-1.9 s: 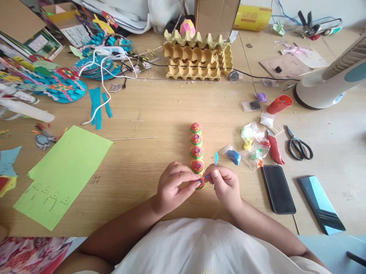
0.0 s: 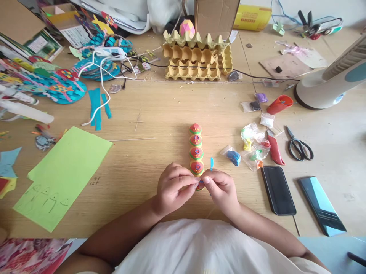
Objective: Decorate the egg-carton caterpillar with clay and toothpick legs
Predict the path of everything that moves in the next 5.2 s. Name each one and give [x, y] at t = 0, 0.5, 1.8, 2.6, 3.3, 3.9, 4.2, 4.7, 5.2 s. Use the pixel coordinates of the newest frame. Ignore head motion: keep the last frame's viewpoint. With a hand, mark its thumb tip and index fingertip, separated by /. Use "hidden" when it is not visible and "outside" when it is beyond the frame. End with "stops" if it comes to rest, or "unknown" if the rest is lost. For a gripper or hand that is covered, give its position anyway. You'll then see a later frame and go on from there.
right hand: [202, 177]/[199, 189] [202, 176]/[200, 188] [203, 181]/[197, 183] [199, 183]/[197, 178] [199, 181]/[199, 181] stops

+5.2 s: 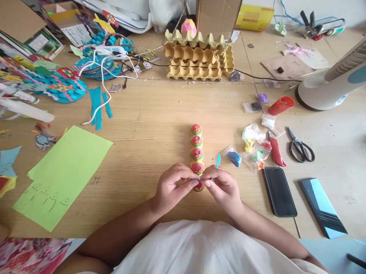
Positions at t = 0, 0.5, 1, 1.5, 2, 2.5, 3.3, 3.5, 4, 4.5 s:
blue plastic sculpting tool: [218, 162] [219, 164] [223, 167] [225, 168] [220, 164] [216, 164] stops
left hand: [199, 180]/[198, 181] [196, 180]/[197, 180] [175, 170]/[201, 182] [180, 173]/[200, 178] [200, 186]/[201, 179] [196, 182]/[198, 184] [190, 176]/[194, 176] [194, 181]/[196, 174] stops
right hand: [204, 182]/[201, 182] [197, 185]/[196, 175] [201, 183]/[198, 178] [203, 181]/[198, 181] [200, 182]/[199, 183] [198, 187]/[195, 183] [199, 178]/[198, 179] [200, 177]/[198, 179] [197, 181]/[195, 181] [198, 181]/[197, 181]

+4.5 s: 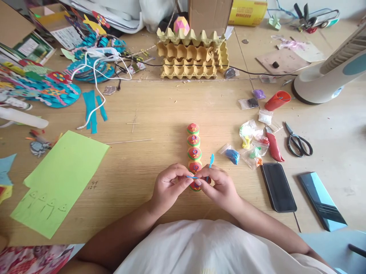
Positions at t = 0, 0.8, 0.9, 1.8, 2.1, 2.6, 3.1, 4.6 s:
blue plastic sculpting tool: [212, 161] [211, 162] [211, 162] [224, 168] [222, 163] [219, 164] [217, 165] [220, 162]
small strip of blue clay: [192, 177] [193, 177] [192, 177] [195, 179] [199, 177] [197, 180] [197, 182] [200, 178]
left hand: [191, 179]/[193, 179] [194, 180]/[195, 175] [193, 179]/[195, 177] [188, 178]/[196, 175] [197, 187]/[198, 175] [195, 182]/[192, 181] [196, 184]/[197, 177] [183, 175]/[194, 174]

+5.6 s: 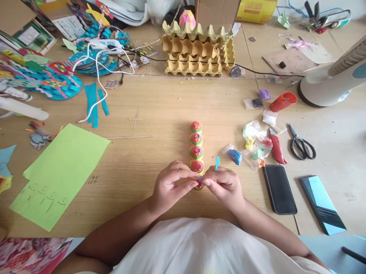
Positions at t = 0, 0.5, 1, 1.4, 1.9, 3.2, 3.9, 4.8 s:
left hand: [197, 182]/[199, 178] [195, 180]/[195, 181] [194, 181]/[195, 177] [195, 179]/[196, 178] [193, 177]/[195, 180] [200, 183]/[201, 180] [195, 181]/[197, 183] [202, 191]/[200, 177]
right hand: [203, 180]/[200, 187] [200, 183]/[196, 184] [201, 181]/[197, 180] [201, 180]/[198, 180] [200, 181]/[197, 182] [200, 182]/[197, 187] [199, 184]/[197, 180] [201, 181]/[198, 182]

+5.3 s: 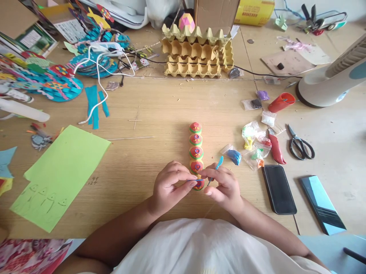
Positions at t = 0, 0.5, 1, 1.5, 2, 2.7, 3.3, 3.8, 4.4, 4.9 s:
blue plastic sculpting tool: [220, 164] [217, 171] [218, 163] [215, 162] [214, 161] [221, 153] [217, 135] [214, 137] [211, 139] [215, 136]
small strip of blue clay: [200, 180] [196, 182] [201, 178] [199, 179] [199, 176] [201, 163] [205, 147] [202, 148] stops
left hand: [196, 181]/[197, 180] [197, 185]/[198, 184] [189, 177]/[197, 177] [197, 181]/[200, 174] [198, 178]/[201, 175] [189, 170]/[196, 160] [203, 156]/[205, 142] [201, 150]/[201, 146] [199, 150]/[201, 150] [196, 147]/[197, 148]
right hand: [202, 194]/[198, 174] [197, 186]/[192, 178] [201, 181]/[198, 179] [201, 179]/[198, 185] [200, 175]/[199, 183] [211, 159]/[205, 168] [208, 144]/[204, 154] [207, 147]/[204, 155] [204, 150]/[200, 158] [201, 151]/[200, 147]

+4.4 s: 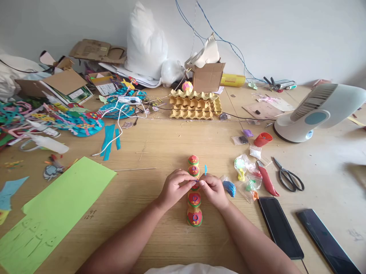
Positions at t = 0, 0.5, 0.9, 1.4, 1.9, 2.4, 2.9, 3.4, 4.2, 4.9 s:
right hand: [199, 181]/[196, 188] [197, 182]/[196, 178] [197, 180]/[196, 180] [197, 181]/[196, 181] [196, 181]/[196, 176] [197, 179]/[196, 180] stops

